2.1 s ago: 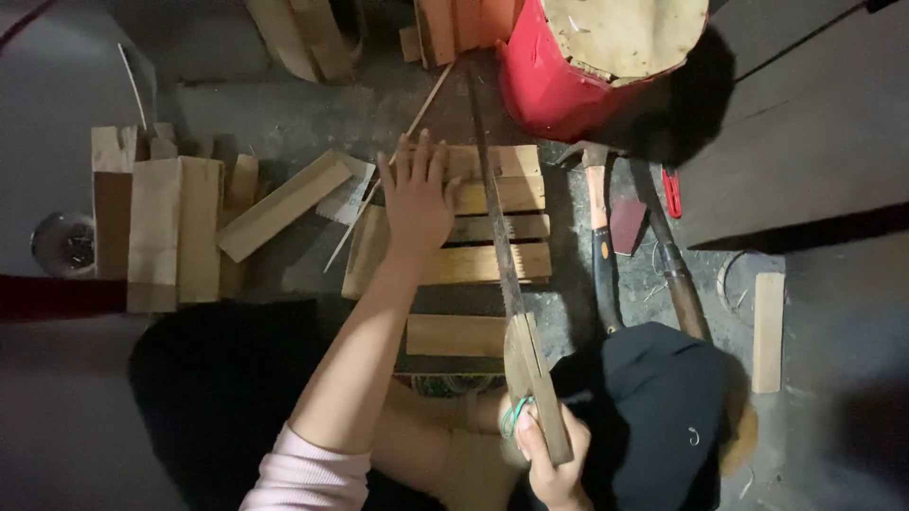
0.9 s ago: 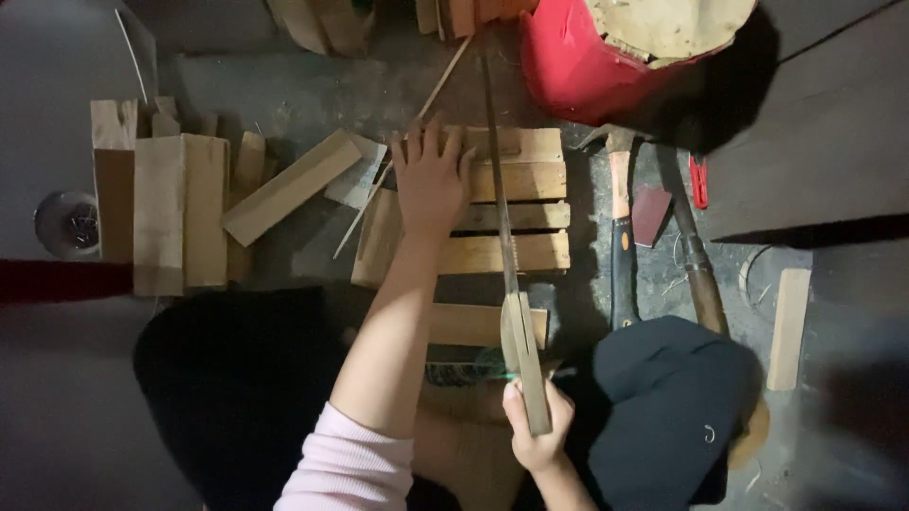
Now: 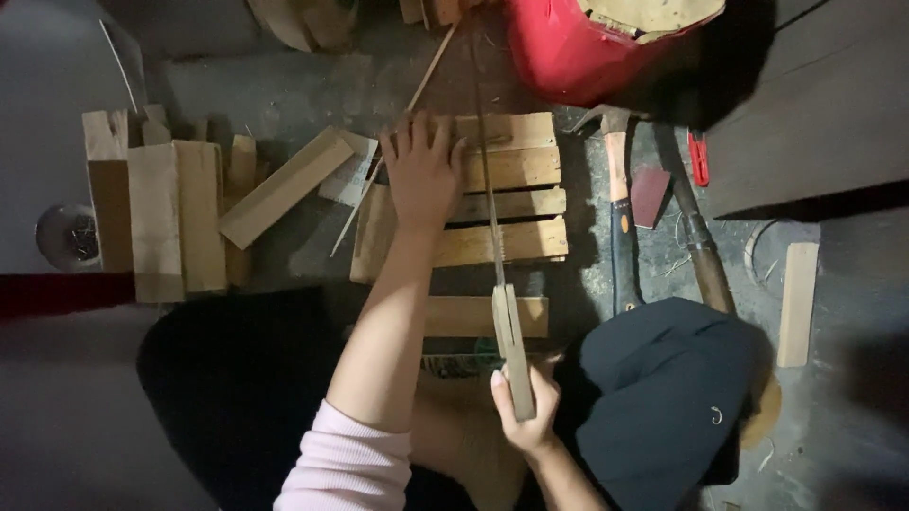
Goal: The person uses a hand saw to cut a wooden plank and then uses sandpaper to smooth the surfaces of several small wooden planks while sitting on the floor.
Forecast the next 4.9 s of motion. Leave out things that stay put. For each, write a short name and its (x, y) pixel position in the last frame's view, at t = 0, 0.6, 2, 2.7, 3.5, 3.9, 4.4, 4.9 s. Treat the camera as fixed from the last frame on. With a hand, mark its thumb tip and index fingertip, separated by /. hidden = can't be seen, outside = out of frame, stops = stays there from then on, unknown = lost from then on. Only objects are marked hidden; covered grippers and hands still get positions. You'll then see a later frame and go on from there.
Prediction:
left hand: (460, 141)/(445, 116) (462, 140)/(447, 114) (460, 140)/(444, 120) (459, 143)/(443, 117) (447, 149)/(444, 125) (447, 175)/(449, 114) (450, 131)/(449, 117) (459, 166)/(459, 114)
right hand: (498, 378)/(500, 379) (499, 371)/(501, 364) (499, 358)/(498, 351) (507, 363)/(503, 360) (521, 394)/(520, 389) (527, 389)/(526, 390) (527, 390)/(529, 392) (528, 384)/(527, 385)

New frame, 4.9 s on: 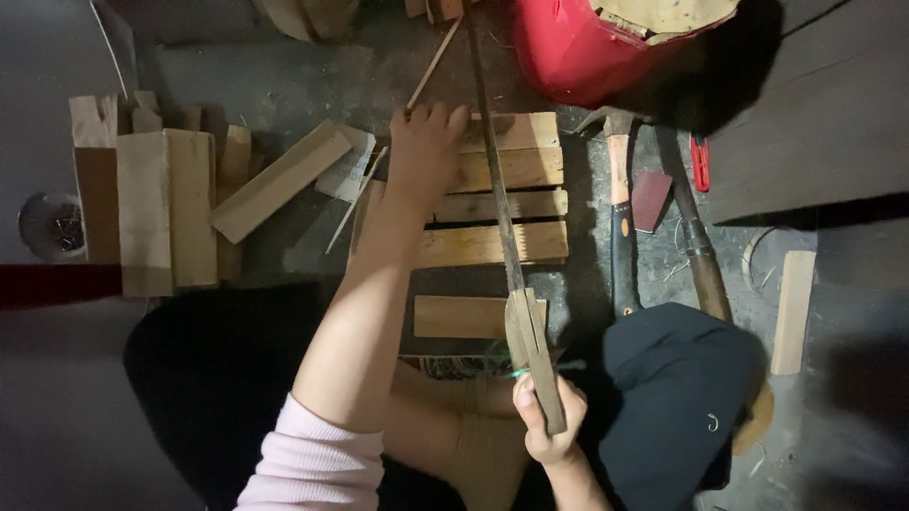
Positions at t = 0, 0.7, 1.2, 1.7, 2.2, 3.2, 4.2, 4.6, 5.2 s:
left hand: (456, 167)/(457, 114) (451, 145)/(456, 112) (451, 163)/(459, 110) (450, 151)/(459, 108) (457, 170)/(463, 104) (453, 168)/(462, 108) (457, 169)/(461, 109) (454, 144)/(462, 108) (456, 155)/(462, 108)
right hand: (523, 394)/(522, 394) (519, 391)/(514, 388) (517, 391)/(514, 382) (520, 381)/(515, 376) (524, 392)/(518, 393) stops

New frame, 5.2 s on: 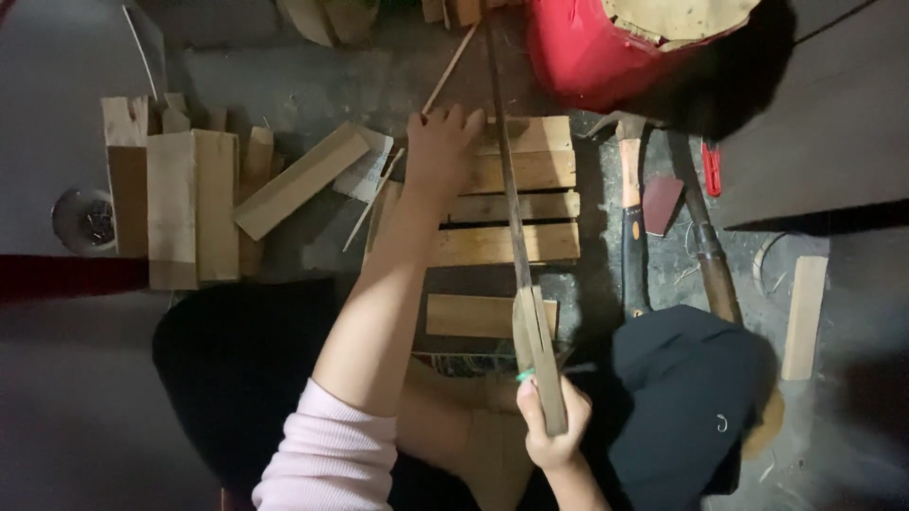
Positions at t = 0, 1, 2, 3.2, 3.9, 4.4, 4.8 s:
right hand: (527, 390)/(524, 390) (526, 386)/(522, 381) (546, 402)/(543, 399) (542, 401)/(537, 402) (541, 403)/(538, 403) (535, 390)/(530, 390) (537, 390)/(534, 386)

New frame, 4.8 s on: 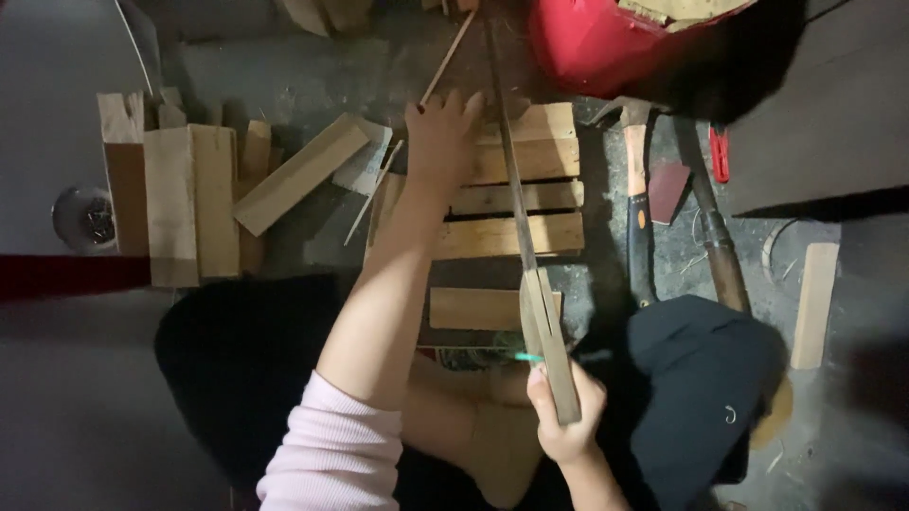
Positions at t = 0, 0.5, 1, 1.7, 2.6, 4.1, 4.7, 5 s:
hand saw with wooden handle: (521, 224) (548, 224) (532, 230) (526, 220) (526, 232) (524, 232) (523, 227) (564, 240)
left hand: (468, 139)/(474, 94) (465, 152)/(472, 99) (458, 153)/(471, 100) (459, 139)/(474, 96) (466, 156)/(475, 95) stops
right hand: (537, 380)/(534, 376) (563, 386)/(560, 389) (557, 389)/(554, 393) (544, 376)/(539, 376) (546, 394)/(543, 389) (539, 389)/(537, 388) (540, 386)/(538, 371) (575, 414)/(574, 424)

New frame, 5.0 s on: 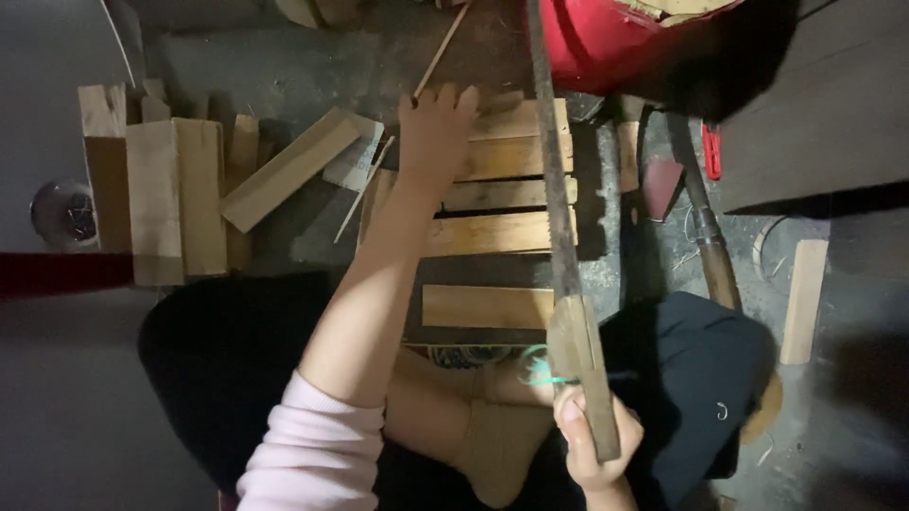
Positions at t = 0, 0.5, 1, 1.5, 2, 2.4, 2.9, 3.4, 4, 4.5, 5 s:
hand saw with wooden handle: (560, 234) (532, 233) (528, 230) (522, 229) (514, 229) (517, 230) (524, 234) (523, 234) (519, 234) (513, 232) (510, 223)
left hand: (458, 150)/(465, 96) (471, 140)/(463, 101) (467, 129)/(473, 85) (472, 131)/(463, 91) (466, 123)/(457, 97) (467, 128)/(458, 98) (455, 143)/(459, 110) (472, 115)/(455, 103) (471, 125)/(458, 98) stops
right hand: (571, 410)/(570, 420) (557, 400)/(552, 406) (551, 391)/(546, 393) (546, 388)/(542, 389) (540, 383)/(536, 383) (543, 382)/(539, 383) (552, 390)/(550, 391) (550, 389)/(546, 392) (545, 390)/(539, 389) (532, 384)/(530, 380) (523, 363)/(522, 358)

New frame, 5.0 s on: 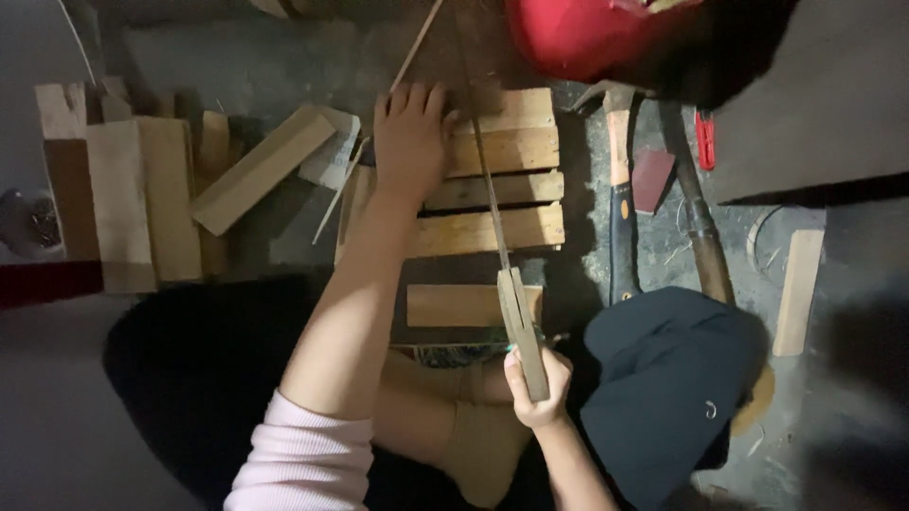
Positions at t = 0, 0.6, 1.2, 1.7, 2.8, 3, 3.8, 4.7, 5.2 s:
hand saw with wooden handle: (496, 217) (495, 227) (491, 211) (493, 216) (496, 231) (495, 214) (504, 227) (504, 236) (498, 235)
right hand: (511, 360)/(510, 355) (508, 373)/(507, 368) (502, 351)/(501, 349) (504, 361)/(503, 361) (510, 378)/(506, 373) (506, 359)/(504, 357) (524, 377)/(520, 379) (530, 392)/(525, 396) (515, 389)/(510, 387)

